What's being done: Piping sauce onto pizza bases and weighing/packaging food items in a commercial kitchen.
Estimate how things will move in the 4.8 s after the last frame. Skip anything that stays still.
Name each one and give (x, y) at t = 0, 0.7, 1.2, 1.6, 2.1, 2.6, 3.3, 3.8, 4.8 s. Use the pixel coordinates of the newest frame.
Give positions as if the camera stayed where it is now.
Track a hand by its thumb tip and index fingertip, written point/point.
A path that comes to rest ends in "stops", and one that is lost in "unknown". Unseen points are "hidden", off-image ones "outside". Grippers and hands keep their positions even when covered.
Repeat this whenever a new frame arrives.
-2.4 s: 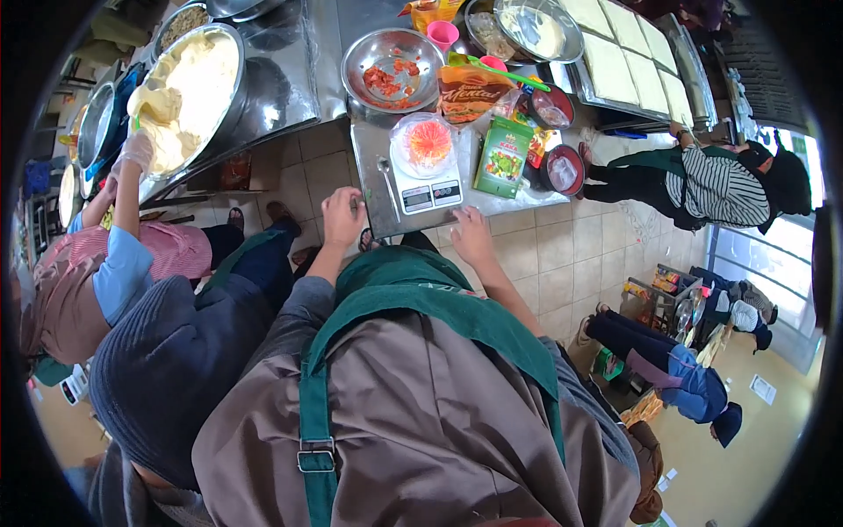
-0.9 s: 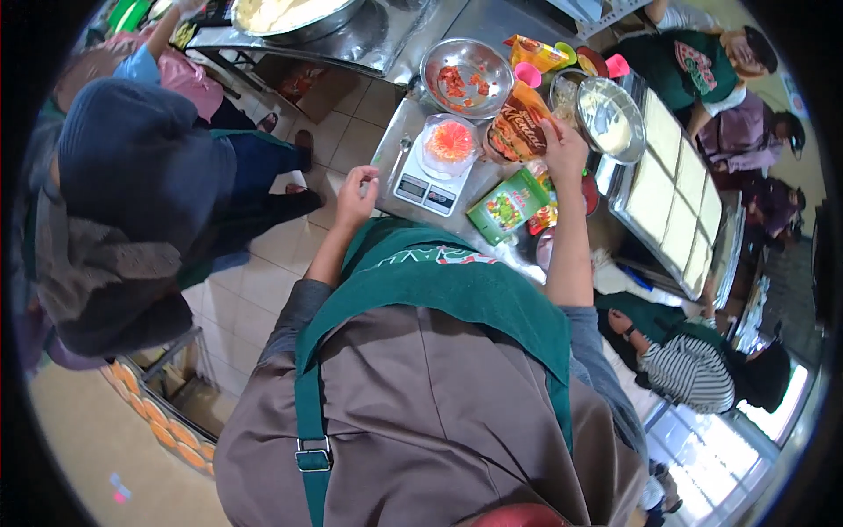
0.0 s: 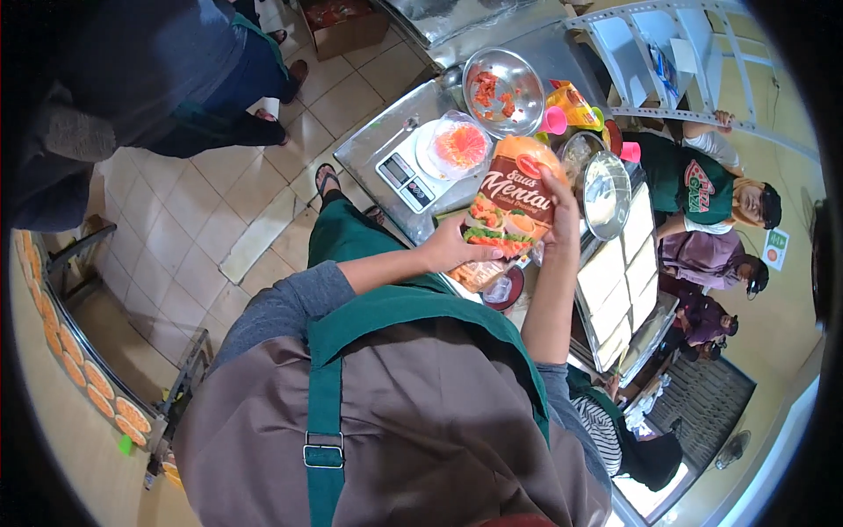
orange and brown Saus Mentai pouch: (508, 211) (494, 207) (497, 202) (498, 201) (498, 203) (498, 199) (502, 192) stops
left hand: (499, 252)/(499, 226) (501, 200)/(501, 198) (502, 196)/(503, 197) (502, 196)/(506, 195) (501, 193)/(506, 196) (496, 184)/(503, 189) (495, 186)/(499, 193) (494, 191)/(497, 193) (494, 191)/(497, 199)
right hand: (546, 170)/(539, 160) (500, 165)/(500, 149) (499, 161)/(499, 150) (499, 160)/(499, 147) (504, 164)/(504, 154) (506, 169)/(508, 156) (502, 175)/(505, 162) (507, 177)/(510, 163) (510, 177)/(515, 163)

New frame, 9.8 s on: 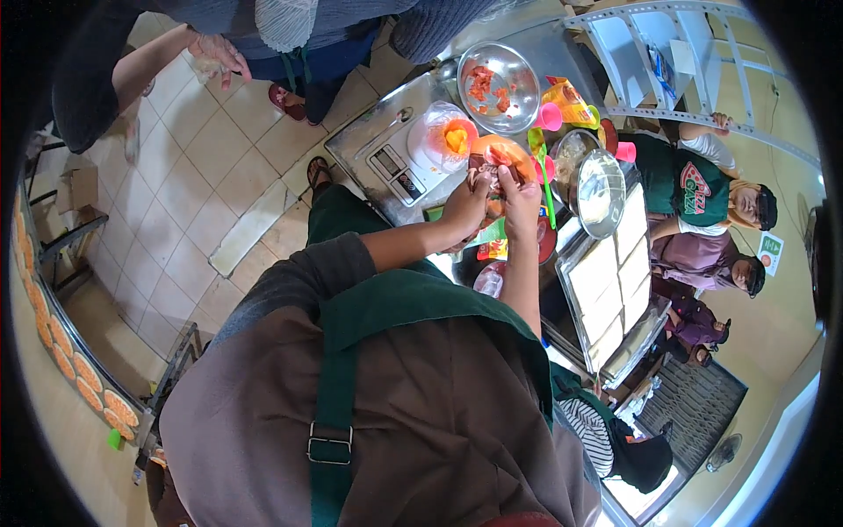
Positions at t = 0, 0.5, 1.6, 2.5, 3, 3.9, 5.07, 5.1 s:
orange and brown Saus Mentai pouch: (497, 171) (495, 170) (499, 168) (500, 167) (510, 180) (498, 166) (535, 198) (535, 198)
left hand: (486, 175)/(487, 177) (483, 172)/(487, 174) (486, 174)/(492, 177) (485, 172)/(486, 186) (499, 180)/(500, 194) (488, 170)/(491, 175) (510, 202)/(501, 182) (505, 204)/(496, 182)
right hand: (503, 167)/(507, 153) (499, 165)/(504, 150) (503, 166)/(505, 152) (504, 169)/(509, 154) (535, 179)/(525, 167) (501, 163)/(504, 151) (577, 209)/(568, 199) (574, 207)/(564, 198)

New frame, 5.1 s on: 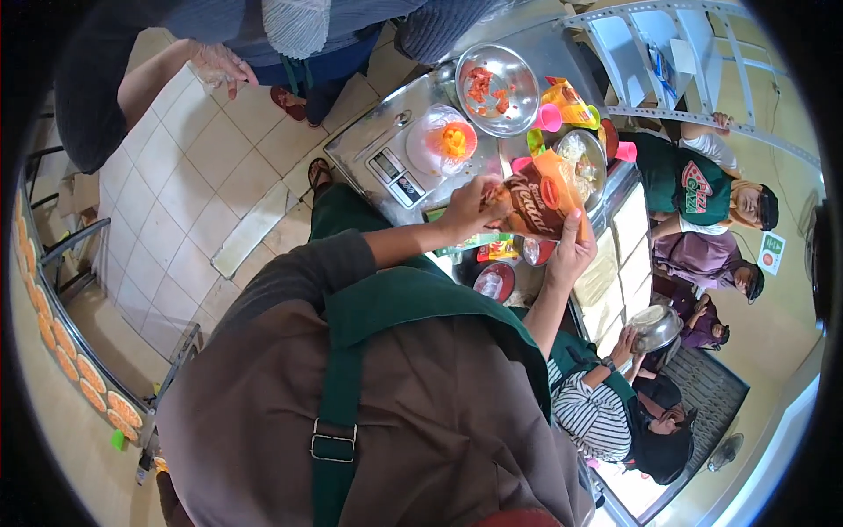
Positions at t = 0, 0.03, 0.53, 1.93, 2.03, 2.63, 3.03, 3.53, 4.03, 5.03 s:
orange and brown Saus Mentai pouch: (533, 200) (533, 200) (507, 174) (525, 187) stops
clear plastic piping bag: (448, 140) (448, 140) (448, 140) (453, 139) (455, 139) (445, 125) (451, 125) (471, 94) (457, 104) (477, 110)
left hand: (508, 205)/(499, 184) (503, 207)/(495, 184) (446, 224)/(449, 218) (432, 117)/(432, 116) (429, 119)/(432, 113) (438, 156)/(435, 126) (455, 157)/(454, 124) (470, 94)/(475, 103) (459, 94)/(458, 117) (469, 89)/(486, 117)
right hand: (575, 211)/(566, 201) (572, 209)/(563, 199) (535, 187)/(530, 183) (474, 164)/(474, 159) (474, 165)/(483, 158) (444, 143)/(461, 123) (467, 129)/(468, 123) (474, 169)/(477, 157) (424, 214)/(417, 196) (428, 145)/(467, 117)

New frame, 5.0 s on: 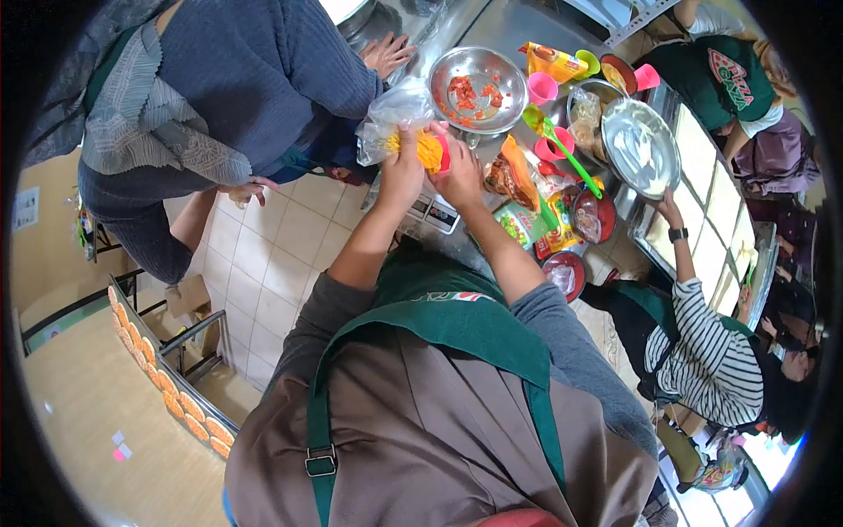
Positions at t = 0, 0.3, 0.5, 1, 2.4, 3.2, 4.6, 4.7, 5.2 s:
clear plastic piping bag: (411, 136) (419, 139) (430, 142) (436, 145) (275, 279) (112, 322) (99, 305) (101, 306) (100, 323)
pink plastic cup: (440, 155) (475, 208) (482, 203) (485, 201) hidden hidden hidden hidden hidden
left hand: (400, 120)/(440, 131) (409, 124)/(448, 136) (424, 125)/(460, 138) (435, 129)/(470, 140) (258, 304)/(258, 295) (109, 329)/(108, 344) (92, 302)/(95, 306) (100, 304)/(103, 303) (111, 332)/(108, 329)
right hand: (433, 172)/(450, 132) (465, 217)/(485, 183) (475, 217)/(495, 185) (452, 241)/(447, 217) (263, 277)/(272, 276) (98, 319)/(105, 326) (93, 306)/(95, 306) (95, 308)/(97, 306) (99, 332)/(100, 327)

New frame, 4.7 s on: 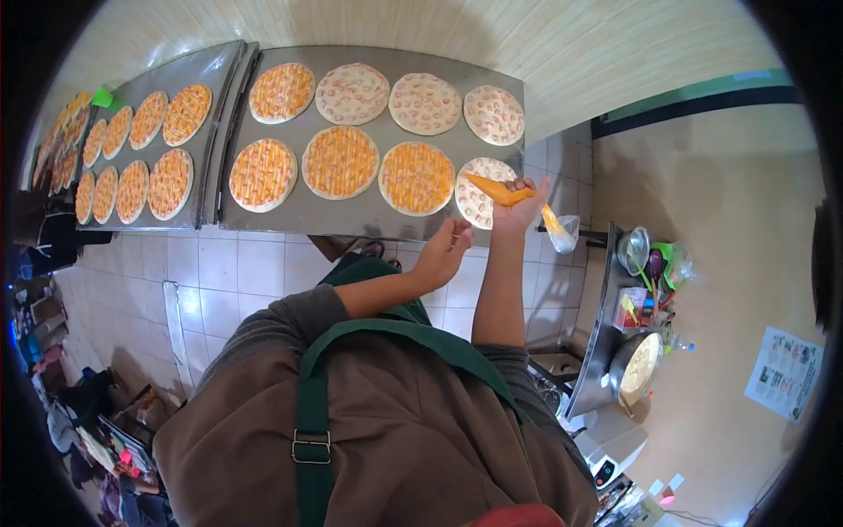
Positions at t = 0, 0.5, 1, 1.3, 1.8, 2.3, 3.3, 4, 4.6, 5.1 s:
clear plastic piping bag: (508, 194) (483, 153) (397, 86) (370, 70) (331, 73) (337, 73) (352, 65) (354, 91) (361, 73) (365, 77)
left hand: (470, 232)/(469, 226) (445, 128)/(459, 133) (373, 71)/(381, 77) (356, 71)/(366, 73) (330, 71)/(341, 72) (338, 71)/(348, 71) (357, 63)/(370, 63) (358, 91)/(365, 89) (368, 72)/(372, 74) (371, 76)/(380, 76)
right hand: (546, 178)/(529, 189) (486, 120)/(475, 145) (414, 117)/(420, 105) (381, 48)/(375, 54) (328, 61)/(333, 76) (332, 59)/(338, 72) (350, 47)/(352, 61) (348, 77)/(352, 88) (360, 56)/(363, 69) (365, 62)/(371, 76)

